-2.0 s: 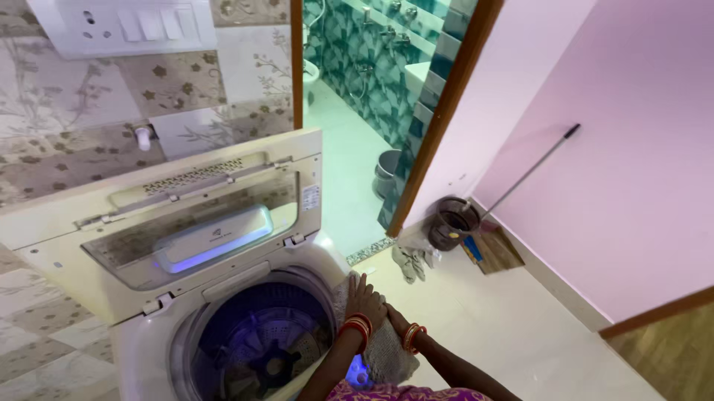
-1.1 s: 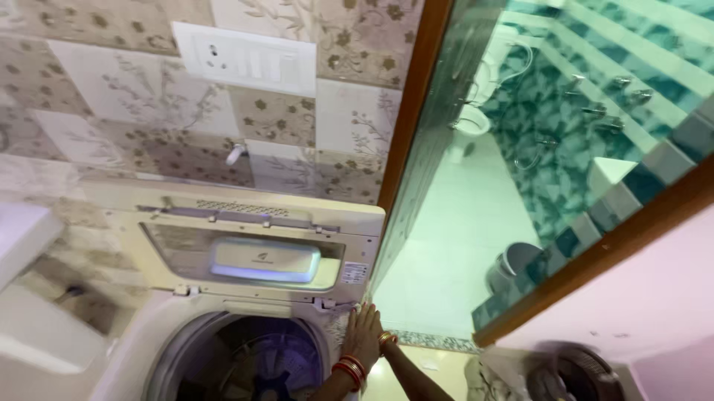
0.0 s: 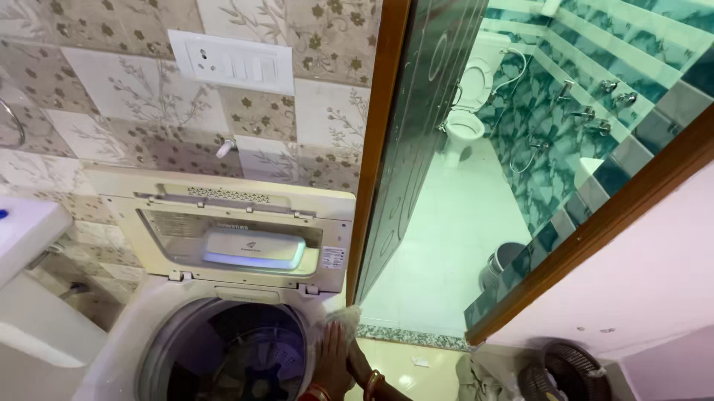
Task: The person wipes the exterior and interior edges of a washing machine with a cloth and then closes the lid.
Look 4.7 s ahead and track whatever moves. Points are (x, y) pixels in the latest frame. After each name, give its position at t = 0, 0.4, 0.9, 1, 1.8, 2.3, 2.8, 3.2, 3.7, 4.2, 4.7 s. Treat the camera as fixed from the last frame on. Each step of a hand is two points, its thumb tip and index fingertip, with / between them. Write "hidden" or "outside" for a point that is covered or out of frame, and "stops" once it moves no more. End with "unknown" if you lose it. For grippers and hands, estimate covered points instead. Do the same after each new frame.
grey cleaning cloth: (340, 329) (328, 348) (326, 345) (326, 350) outside outside outside outside outside outside outside
left hand: (347, 362)/(342, 325) (347, 378)/(326, 333) outside/(307, 359) outside/(306, 364) outside outside outside outside outside outside outside
right hand: (340, 336)/(338, 318) (329, 363)/(323, 336) (313, 337)/(311, 325) (313, 340)/(311, 328) outside/(292, 385) outside outside outside outside outside outside

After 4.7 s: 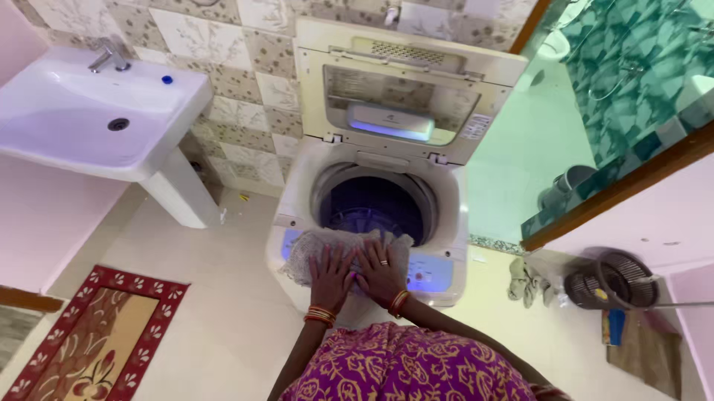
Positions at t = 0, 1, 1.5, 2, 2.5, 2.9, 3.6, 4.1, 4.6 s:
grey cleaning cloth: (344, 252) (303, 211) (309, 172) (322, 161) (330, 164) (328, 159) (414, 176) (375, 160) (316, 159)
left hand: (354, 273)/(352, 249) (303, 209)/(308, 193) (313, 182)/(318, 165) (321, 159)/(328, 140) (321, 160)/(326, 139) (338, 167)/(343, 146) (400, 191)/(409, 179) (358, 174)/(369, 160) (305, 162)/(305, 151)
right hand: (355, 275)/(361, 248) (308, 216)/(319, 204) (303, 185)/(316, 163) (316, 163)/(330, 146) (319, 171)/(328, 154) (338, 172)/(350, 160) (414, 182)/(428, 172) (369, 159)/(390, 159) (308, 156)/(319, 149)

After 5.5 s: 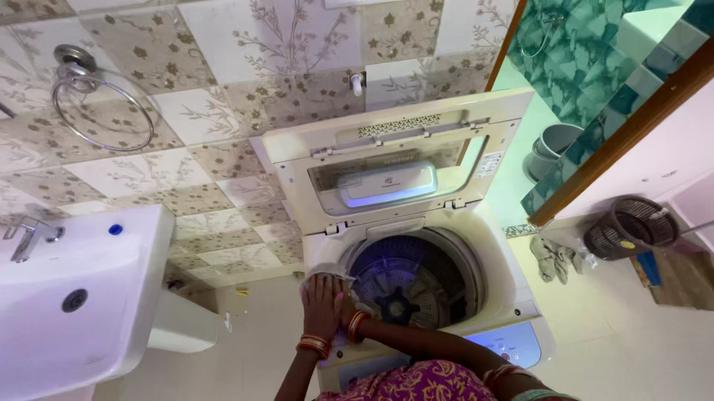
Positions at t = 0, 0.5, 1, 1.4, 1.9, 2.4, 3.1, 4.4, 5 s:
grey cleaning cloth: (335, 287) (350, 258) (351, 262) (355, 302) (367, 326) (388, 325) (438, 302) (377, 250) (461, 291)
left hand: (340, 295)/(327, 276) (353, 266)/(349, 249) (352, 262)/(346, 246) (356, 284)/(338, 290) (371, 310)/(355, 321) (389, 315)/(381, 326) (458, 307)/(444, 313) (387, 240)/(366, 240) (476, 300)/(469, 293)
right hand: (324, 317)/(328, 297) (330, 271)/(343, 254) (350, 250)/(351, 240) (333, 300)/(331, 292) (352, 333)/(352, 332) (383, 321)/(393, 321) (451, 314)/(450, 308) (383, 255)/(375, 251) (474, 290)/(464, 286)

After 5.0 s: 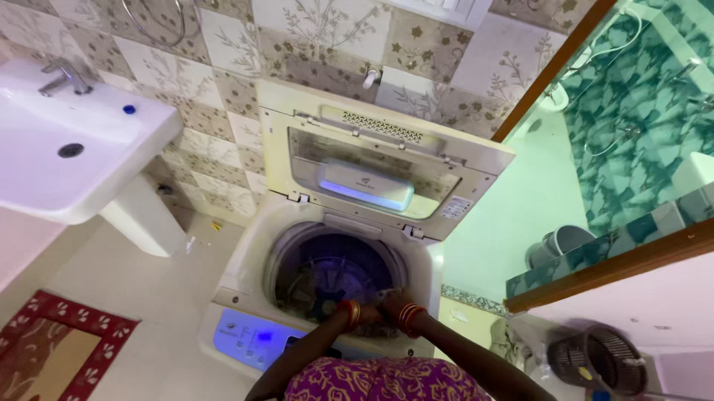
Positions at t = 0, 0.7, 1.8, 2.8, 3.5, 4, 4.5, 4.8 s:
grey cleaning cloth: (379, 312) (328, 328) (236, 291) (239, 307) (352, 362) (390, 375) (405, 357) (410, 361)
left hand: (386, 325)/(386, 318) (324, 337)/(333, 318) (245, 321)/(235, 288) (234, 309)/(226, 278) (357, 398)/(359, 360) outside/(405, 379) (410, 373)/(413, 342) (417, 360)/(418, 335)
right hand: (391, 317)/(386, 310) (333, 333)/(334, 320) (233, 322)/(232, 286) (238, 307)/(239, 280) (357, 395)/(366, 365) outside/(410, 380) (411, 369)/(423, 345) (418, 356)/(428, 335)

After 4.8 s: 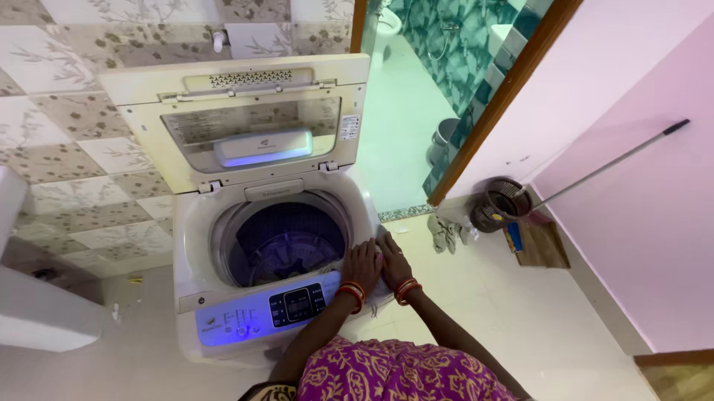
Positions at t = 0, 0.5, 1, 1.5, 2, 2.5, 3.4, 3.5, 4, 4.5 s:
grey cleaning cloth: (375, 262) (375, 255) (322, 285) (262, 294) (216, 301) (199, 292) (196, 285) (200, 282) (200, 272) (198, 233)
left hand: (379, 256)/(371, 238) (372, 248)/(372, 240) (314, 263)/(313, 255) (255, 274)/(249, 268) (198, 289)/(196, 283) (184, 312)/(174, 296) (167, 308)/(166, 297) (167, 310)/(167, 299) (170, 297)/(170, 290) (177, 248)/(178, 243)
right hand: (379, 255)/(379, 236) (376, 248)/(380, 238) (320, 268)/(319, 257) (262, 287)/(259, 268) (202, 303)/(198, 280) (183, 316)/(180, 289) (163, 323)/(159, 294) (167, 323)/(162, 296) (164, 312)/(161, 287) (172, 251)/(174, 238)

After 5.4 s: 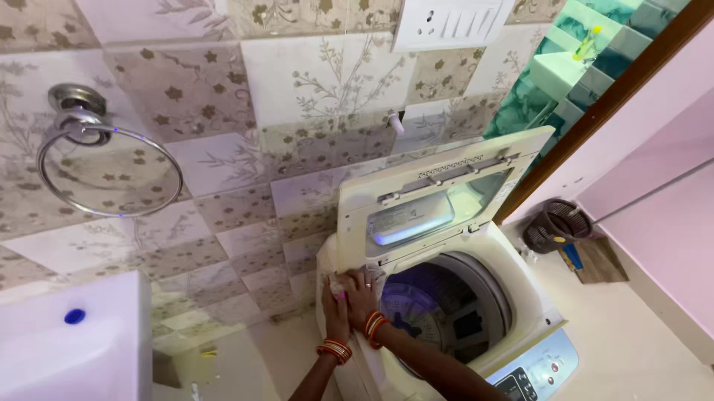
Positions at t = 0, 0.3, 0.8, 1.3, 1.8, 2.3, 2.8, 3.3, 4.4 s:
grey cleaning cloth: (355, 284) (353, 282) (348, 283) (352, 319) (350, 293) (360, 277) (478, 221) (451, 225) (386, 330)
left hand: (342, 293)/(327, 277) (341, 290)/(326, 273) (338, 296)/(320, 277) (360, 329)/(345, 303) (362, 301)/(359, 279) (392, 284)/(391, 271) (463, 247)/(469, 224) (447, 255)/(448, 230) (408, 362)/(392, 344)
right hand: (338, 295)/(341, 275) (338, 295)/(339, 275) (334, 299)/(334, 278) (353, 341)/(365, 304) (363, 298)/(365, 284) (385, 277)/(386, 263) (486, 211)/(496, 210) (440, 227)/(457, 224) (389, 357)/(387, 350)

